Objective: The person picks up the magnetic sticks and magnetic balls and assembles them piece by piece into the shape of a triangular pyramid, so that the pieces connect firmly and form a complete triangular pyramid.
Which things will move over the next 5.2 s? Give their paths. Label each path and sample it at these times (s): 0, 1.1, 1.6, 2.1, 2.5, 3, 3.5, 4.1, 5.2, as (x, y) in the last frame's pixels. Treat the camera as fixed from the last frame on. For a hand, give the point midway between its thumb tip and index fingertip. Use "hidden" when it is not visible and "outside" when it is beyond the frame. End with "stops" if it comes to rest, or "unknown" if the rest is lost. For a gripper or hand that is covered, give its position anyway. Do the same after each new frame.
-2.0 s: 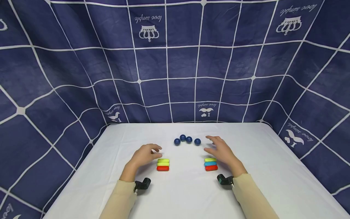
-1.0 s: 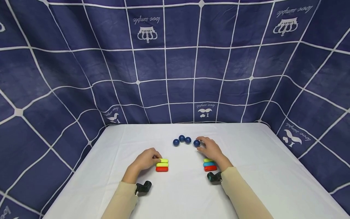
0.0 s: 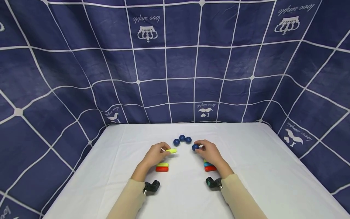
dark blue magnetic ball: (195, 147) (190, 151) (188, 153) (188, 153) (187, 151) (187, 151) (187, 151) (186, 150) (181, 155)
yellow magnetic stick: (171, 151) (181, 153) (180, 155) (180, 155) (179, 155) (180, 155) (180, 155) (180, 155) (184, 164)
yellow magnetic stick: (205, 161) (205, 161) (205, 161) (205, 161) (207, 160) (203, 153) (194, 152) (193, 153) (190, 155)
left hand: (168, 153) (178, 156) (178, 157) (178, 158) (177, 158) (178, 158) (177, 158) (178, 158) (177, 154)
right hand: (194, 148) (188, 152) (189, 151) (204, 157) (206, 162) (202, 155) (193, 154) (188, 157) (188, 156)

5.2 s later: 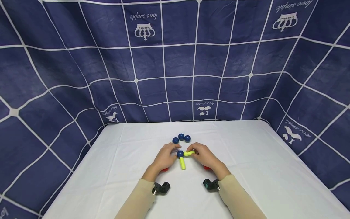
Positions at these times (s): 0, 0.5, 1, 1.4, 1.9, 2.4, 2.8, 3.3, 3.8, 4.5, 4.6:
dark blue magnetic ball: (187, 139) (187, 139) (187, 139) (187, 139) (189, 141) (192, 143) (192, 145) stops
right hand: (187, 155) (187, 154) (189, 144) (186, 139) (188, 142) (190, 144) (189, 145) (190, 147) (190, 148) (185, 138) (184, 137)

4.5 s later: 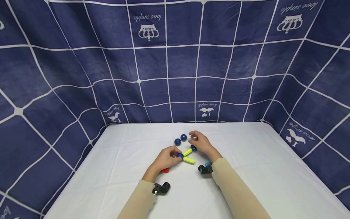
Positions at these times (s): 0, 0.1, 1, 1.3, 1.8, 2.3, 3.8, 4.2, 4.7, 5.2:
dark blue magnetic ball: (184, 137) (184, 137) (186, 139) (187, 137) (193, 138) (198, 148) (198, 158) stops
right hand: (187, 139) (186, 138) (184, 139) (185, 137) (190, 139) (196, 148) (197, 159) (200, 158) (207, 165) (207, 166)

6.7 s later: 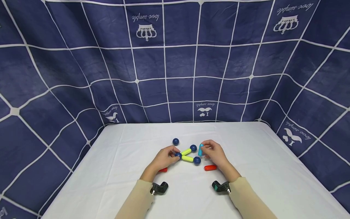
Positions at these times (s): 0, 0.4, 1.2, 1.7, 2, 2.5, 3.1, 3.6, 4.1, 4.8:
dark blue magnetic ball: (197, 161) (197, 161) (197, 163) (196, 164) (195, 164) (196, 164) (196, 164) (196, 164) (196, 164) (193, 169)
light blue magnetic stick: (201, 150) (199, 151) (196, 153) (195, 155) (194, 155) (194, 155) (194, 155) (194, 155) (194, 155) (195, 160)
red magnetic stick: (211, 168) (211, 168) (211, 168) (211, 168) (211, 168) (211, 168) (211, 168) (209, 167) (208, 161) (202, 149)
right hand: (200, 147) (198, 148) (194, 152) (193, 154) (194, 154) (194, 155) (199, 161) (205, 170) (204, 163) (200, 148)

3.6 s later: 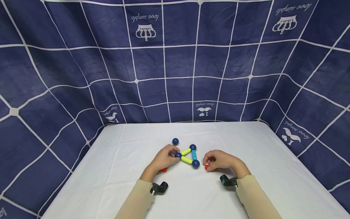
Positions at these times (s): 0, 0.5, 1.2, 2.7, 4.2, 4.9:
dark blue magnetic ball: (178, 156) (178, 156) (179, 155) (180, 154) (187, 145) (187, 145)
dark blue magnetic ball: (192, 147) (192, 147) (196, 152) (198, 155) (200, 156) (200, 159)
dark blue magnetic ball: (196, 164) (196, 164) (193, 169) (190, 170) (182, 160) (181, 160)
yellow magnetic stick: (186, 160) (186, 160) (186, 162) (185, 162) (185, 152) (184, 152)
yellow magnetic stick: (186, 151) (186, 151) (188, 154) (189, 155) (194, 151) (193, 151)
yellow magnetic stick: hidden hidden hidden (166, 165) (163, 163) (169, 153)
red magnetic stick: (208, 167) (208, 160) (201, 149) (200, 148) (202, 149) (201, 151)
left hand: (177, 157) (178, 157) (178, 157) (173, 148) (161, 166) (169, 153)
right hand: (205, 170) (203, 163) (200, 148) (197, 154) stops

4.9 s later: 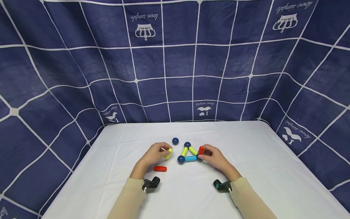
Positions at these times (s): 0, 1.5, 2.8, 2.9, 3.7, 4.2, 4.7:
yellow magnetic stick: (169, 153) (188, 139) stops
red magnetic stick: (160, 168) (160, 168) (160, 168) (160, 168) (161, 168) (163, 164) (169, 156)
left hand: (169, 152) (187, 138) (174, 151) (171, 154) (160, 172) (162, 169) (167, 160)

